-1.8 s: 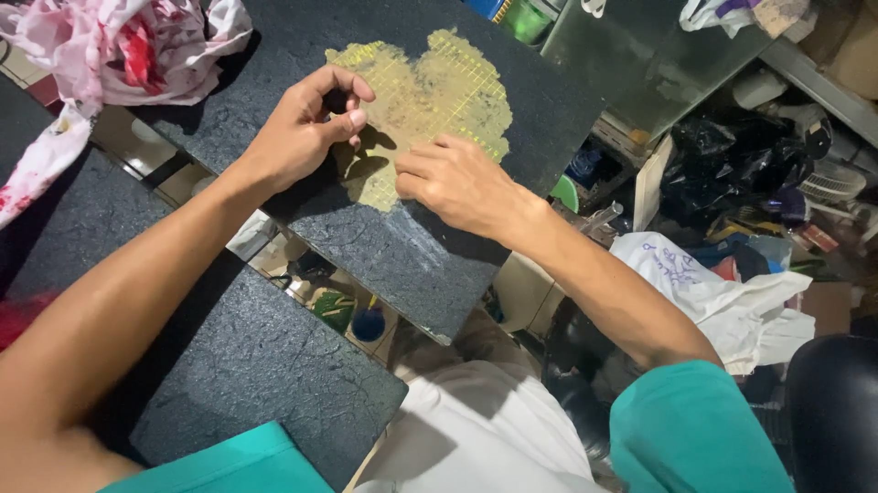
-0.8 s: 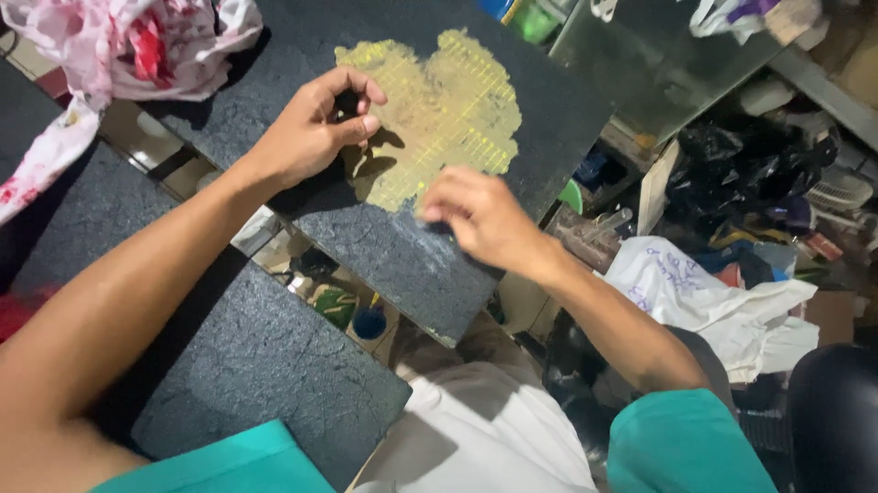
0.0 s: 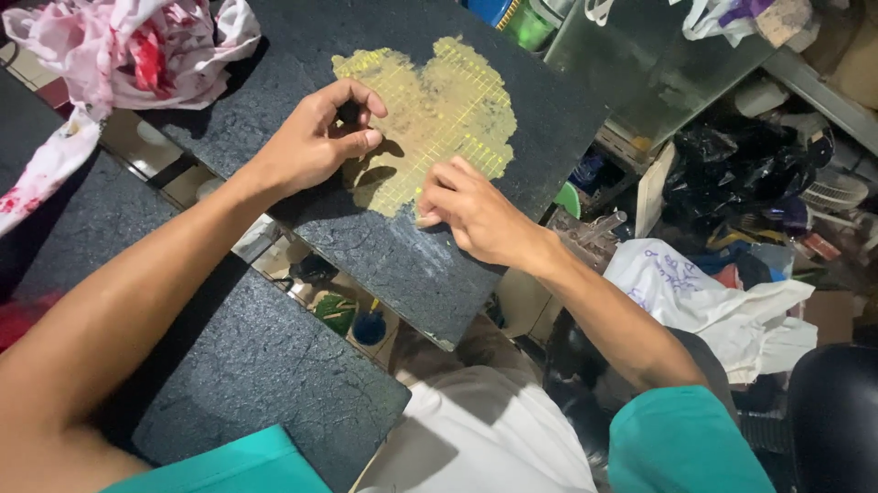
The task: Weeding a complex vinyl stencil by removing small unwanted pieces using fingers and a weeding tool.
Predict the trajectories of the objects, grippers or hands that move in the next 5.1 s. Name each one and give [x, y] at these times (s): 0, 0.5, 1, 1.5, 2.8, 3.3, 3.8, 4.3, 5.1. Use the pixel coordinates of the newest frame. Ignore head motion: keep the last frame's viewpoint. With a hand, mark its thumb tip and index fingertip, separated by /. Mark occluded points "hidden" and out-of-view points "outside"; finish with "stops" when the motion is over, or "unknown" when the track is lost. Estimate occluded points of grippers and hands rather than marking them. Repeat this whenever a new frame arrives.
small dark ball of peeled vinyl scraps: [348, 111] [349, 110] [349, 112] [360, 109] hidden [447, 162] [443, 156] [436, 152] [376, 102]
left hand: [379, 136]/[382, 117] [378, 135]/[381, 117] [380, 138]/[381, 119] [378, 133]/[390, 114] [447, 175]/[474, 158] [445, 159]/[470, 135] [450, 165]/[468, 129] [433, 143]/[457, 129] [371, 92]/[389, 79]
right hand: [438, 201]/[435, 222] [436, 204]/[429, 208] [430, 210]/[436, 223] [506, 185]/[499, 203] [488, 199]/[452, 181] [481, 187]/[474, 156] [446, 153]/[480, 143] [468, 139]/[474, 132] [454, 206]/[445, 214]

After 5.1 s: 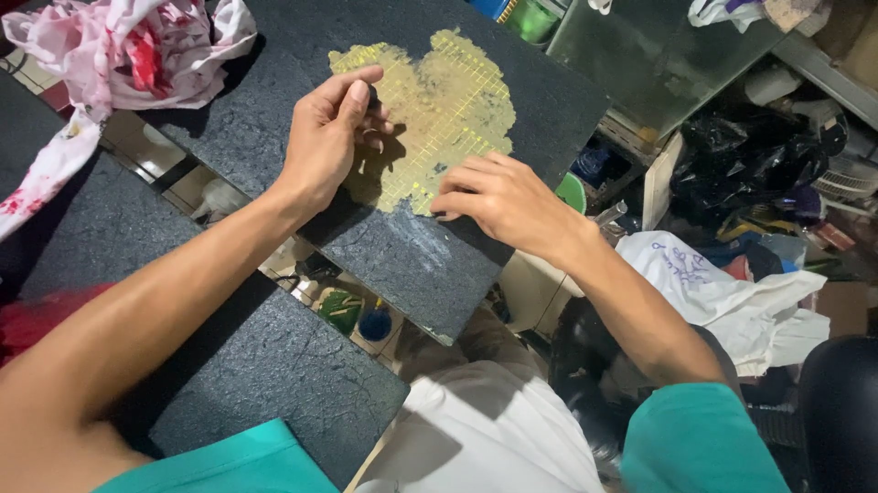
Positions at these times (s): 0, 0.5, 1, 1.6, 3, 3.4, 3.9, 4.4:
small dark ball of peeled vinyl scraps: [369, 96] [312, 62] [262, 36] hidden hidden hidden [327, 96] hidden
left hand: [364, 85]/[382, 72] [301, 65]/[316, 45] [286, 30]/[272, 15] [347, 108]/[327, 87] [324, 122]/[322, 133] [337, 136]/[334, 139] [328, 107]/[335, 85] [331, 140]/[353, 121]
right hand: [450, 199]/[441, 207] [432, 208]/[436, 210] [505, 105]/[488, 93] [492, 175]/[464, 175] [488, 190]/[466, 179] [488, 187]/[466, 178] [483, 188]/[464, 178] [481, 189]/[463, 179]

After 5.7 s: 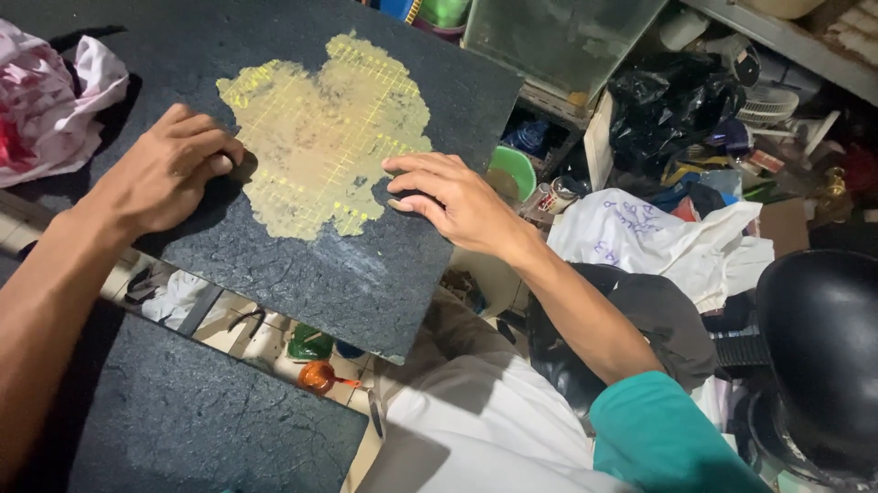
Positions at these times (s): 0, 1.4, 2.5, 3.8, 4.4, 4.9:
left hand: [222, 158]/[237, 165] [196, 148]/[235, 161] [214, 122]/[209, 154] [142, 120]/[146, 116] [150, 122]/[154, 118] [210, 145]/[207, 130]
right hand: [403, 200]/[389, 193] [404, 200]/[391, 189] [313, 136]/[307, 139] [214, 158]/[206, 168] [197, 159]/[200, 144] [222, 28]/[249, 3]

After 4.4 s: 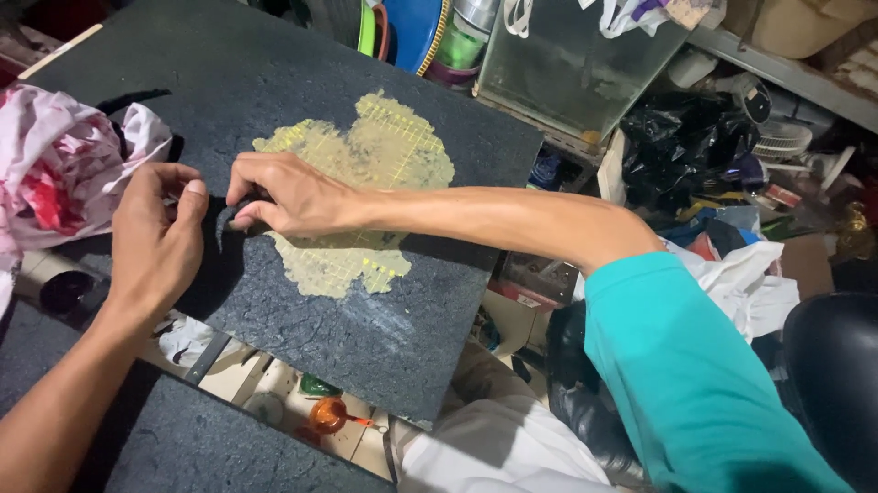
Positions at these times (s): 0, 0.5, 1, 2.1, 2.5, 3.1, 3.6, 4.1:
small dark ball of peeled vinyl scraps: hidden hidden hidden hidden [243, 200] [241, 164] [240, 133] hidden
left hand: [195, 185]/[198, 179] [248, 206]/[244, 189] [252, 202]/[238, 210] [183, 163]/[180, 174] [182, 169]/[181, 178] [199, 180]/[219, 173] [251, 194]/[243, 180] [277, 191]/[254, 176]
right hand: [235, 217]/[239, 204] [265, 98]/[290, 74] [263, 179]/[246, 159] [260, 196]/[245, 207] [253, 197]/[244, 199] [235, 185]/[238, 182] [225, 147]/[240, 131] [251, 137]/[220, 112]

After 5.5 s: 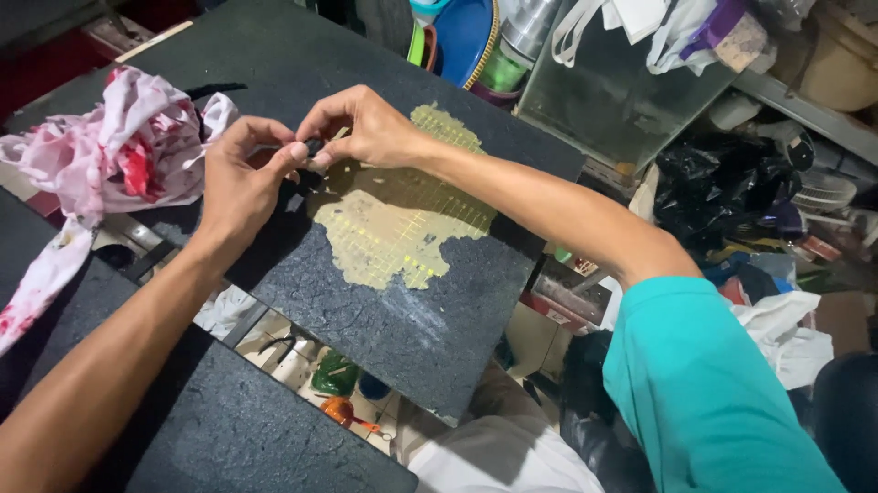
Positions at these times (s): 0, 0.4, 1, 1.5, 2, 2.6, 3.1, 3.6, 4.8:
small dark ball of peeled vinyl scraps: [314, 145] [359, 168] [437, 244] [440, 252] [472, 224] [579, 172] [528, 145] [513, 133] [620, 83]
left hand: [303, 143]/[290, 133] [344, 162]/[337, 150] [437, 255]/[432, 216] [445, 260]/[448, 239] [417, 228]/[421, 215] [458, 302]/[471, 308] unknown
right hand: [311, 167]/[293, 136] [361, 201]/[351, 154] [433, 257]/[421, 224] [444, 266]/[432, 237] [481, 241]/[467, 211] [536, 167]/[525, 170] [528, 150]/[513, 134] [493, 137]/[490, 125] [633, 73]/[621, 76]

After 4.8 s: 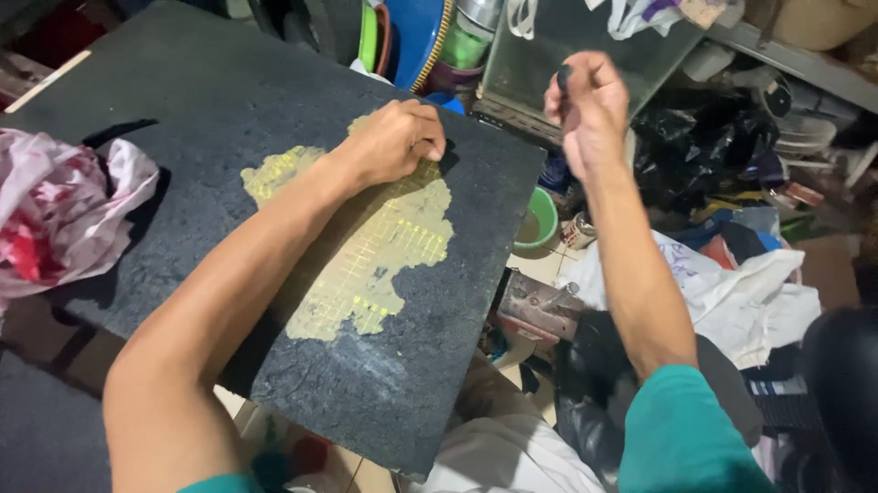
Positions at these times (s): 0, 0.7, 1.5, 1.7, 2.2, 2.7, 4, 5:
left hand: [433, 147]/[433, 157] [451, 142]/[458, 115] [482, 123]/[475, 132] [493, 129]/[498, 130] [472, 124]/[481, 129] [480, 121]/[488, 129] [494, 117]/[497, 123] [498, 125]/[497, 134]
right hand: [576, 67]/[565, 69] [490, 135]/[497, 140] [509, 124]/[505, 138] [501, 127]/[506, 133] [521, 113]/[515, 118] [513, 131]/[513, 142] [517, 133]/[521, 141] [534, 142]/[533, 152]

